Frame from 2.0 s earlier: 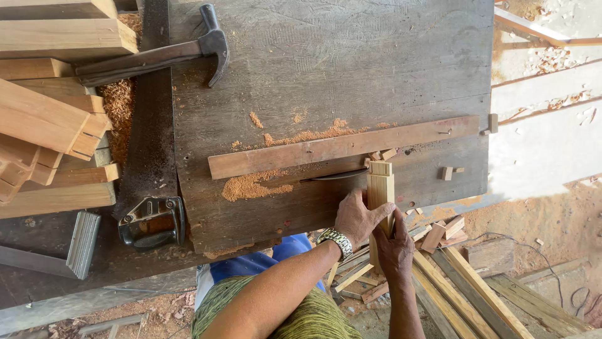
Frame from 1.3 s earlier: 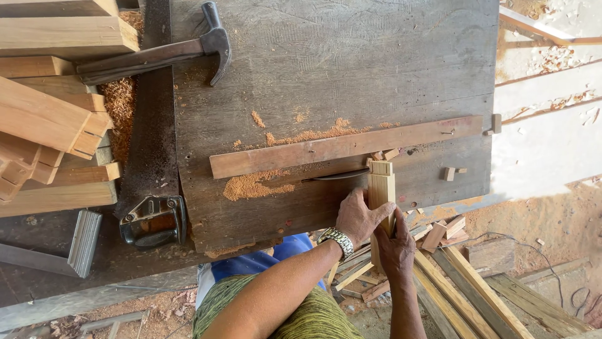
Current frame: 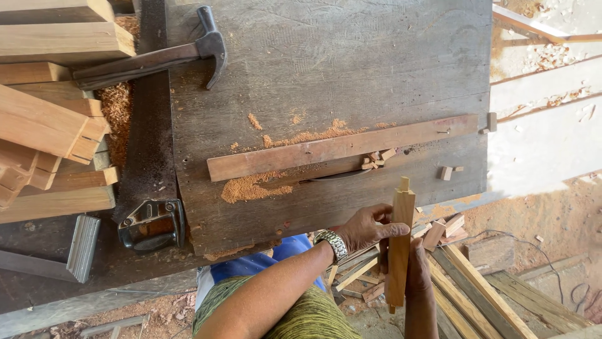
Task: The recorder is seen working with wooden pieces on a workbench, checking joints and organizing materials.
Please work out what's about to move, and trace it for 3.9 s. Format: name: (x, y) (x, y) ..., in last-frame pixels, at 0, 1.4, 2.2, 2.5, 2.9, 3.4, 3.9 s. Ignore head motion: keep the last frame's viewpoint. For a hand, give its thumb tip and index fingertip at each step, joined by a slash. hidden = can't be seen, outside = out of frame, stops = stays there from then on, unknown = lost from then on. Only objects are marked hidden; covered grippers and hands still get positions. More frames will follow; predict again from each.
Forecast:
short wooden rail with tenons: (400, 245) (380, 222) (380, 221) (379, 220) (379, 219) (395, 232) (495, 264)
left hand: (405, 231)/(403, 215) (396, 213)/(365, 203) (395, 210)/(364, 200) (393, 209)/(364, 199) (394, 209)/(363, 198) (409, 228)/(387, 214) (490, 306)/(491, 255)
right hand: (420, 240)/(389, 239) (390, 221)/(380, 224) (389, 218)/(379, 225) (388, 217)/(378, 222) (389, 216)/(380, 219) (402, 237)/(390, 238) (458, 270)/(475, 257)

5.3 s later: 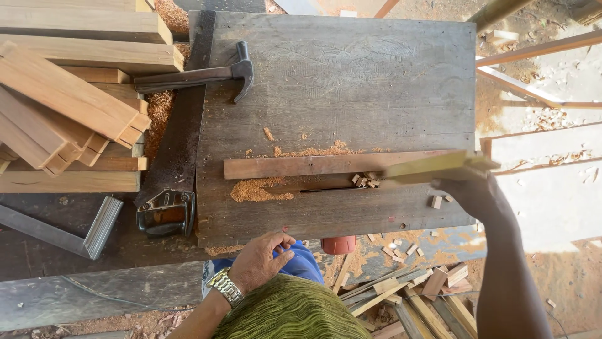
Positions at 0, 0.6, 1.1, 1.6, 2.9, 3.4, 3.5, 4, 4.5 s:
short wooden rail with tenons: (435, 168) hidden hidden (69, 280) outside outside outside outside hidden
short wooden rail with tenons: hidden outside outside outside outside outside outside outside (141, 255)
left hand: (293, 256)/(291, 245) (292, 261)/(291, 252) (279, 289)/(283, 256) outside/(69, 311) outside outside outside outside outside/(51, 298)

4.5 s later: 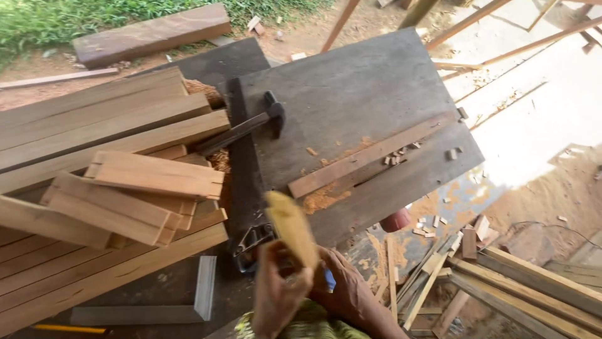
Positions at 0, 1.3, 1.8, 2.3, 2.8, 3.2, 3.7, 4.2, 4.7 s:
short wooden rail with tenons: (293, 231) (434, 179) (434, 179) (433, 179) (434, 179) (434, 179) (434, 179) (448, 185) (440, 174)
left hand: (309, 268)/(289, 243) (463, 146)/(433, 157) (458, 148)/(427, 155) (456, 148)/(426, 155) (456, 149)/(424, 156) (455, 149)/(423, 155) (455, 149)/(423, 156) (465, 152)/(442, 152) (464, 147)/(436, 155)
right hand: (307, 293)/(311, 245) (441, 181)/(445, 183) (439, 181)/(443, 181) (439, 182)/(445, 182) (440, 181)/(446, 182) (439, 180)/(446, 180) (439, 180)/(446, 181) (460, 182)/(452, 184) (444, 182)/(457, 166)

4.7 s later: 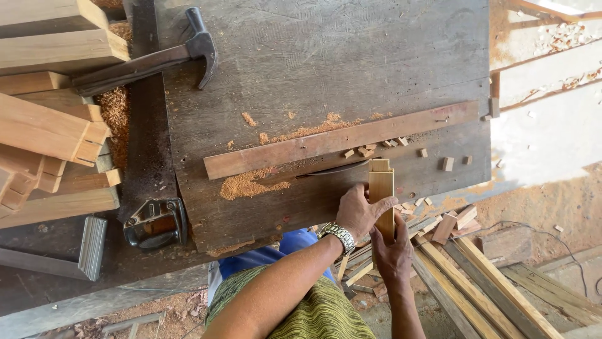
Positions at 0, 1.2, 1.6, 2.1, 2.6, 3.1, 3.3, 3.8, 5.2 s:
short wooden rail with tenons: (382, 205) (379, 200) (379, 200) (379, 199) (378, 200) (378, 199) (395, 207) (446, 271) (374, 212)
left hand: (399, 201)/(372, 193) (395, 195)/(369, 194) (395, 194)/(368, 191) (394, 194)/(368, 191) (393, 195)/(366, 191) (394, 194)/(366, 192) (404, 208)/(387, 194) (436, 291)/(443, 273) (389, 198)/(358, 190)
right hand: (370, 229)/(395, 211) (372, 223)/(393, 213) (372, 222)/(393, 212) (371, 222)/(392, 212) (371, 222)/(392, 212) (370, 222)/(392, 211) (380, 232)/(400, 223) (468, 268)/(436, 250) (365, 212)/(376, 206)

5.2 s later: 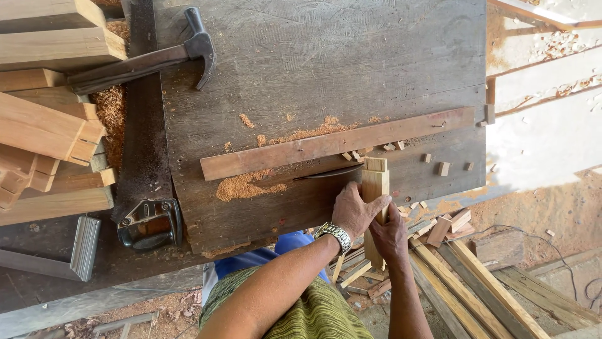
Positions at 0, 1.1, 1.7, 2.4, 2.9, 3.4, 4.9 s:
short wooden rail with tenons: (375, 213) (374, 213) (375, 214) (386, 224) (375, 215) stops
left hand: (391, 200)/(359, 190) (389, 199)/(357, 189) (389, 202)/(358, 192) (392, 213)/(380, 203) (385, 201)/(362, 192) (384, 200)/(359, 192) (382, 201)/(356, 194)
right hand: (366, 213)/(377, 206) (365, 213)/(377, 210) (363, 214)/(375, 211) (376, 228)/(378, 222) (366, 214)/(376, 212) stops

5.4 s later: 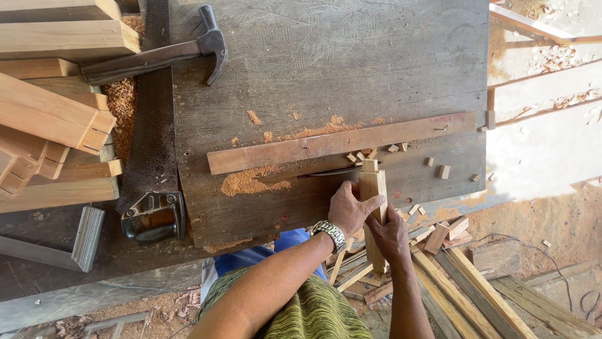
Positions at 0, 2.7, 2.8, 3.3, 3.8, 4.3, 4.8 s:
short wooden rail with tenons: (373, 216) outside outside outside outside hidden hidden
short wooden rail with tenons: hidden outside outside outside outside (26, 321) (378, 249)
left hand: (384, 200)/(358, 189) outside outside outside outside outside/(63, 293) (393, 273)/(365, 248)

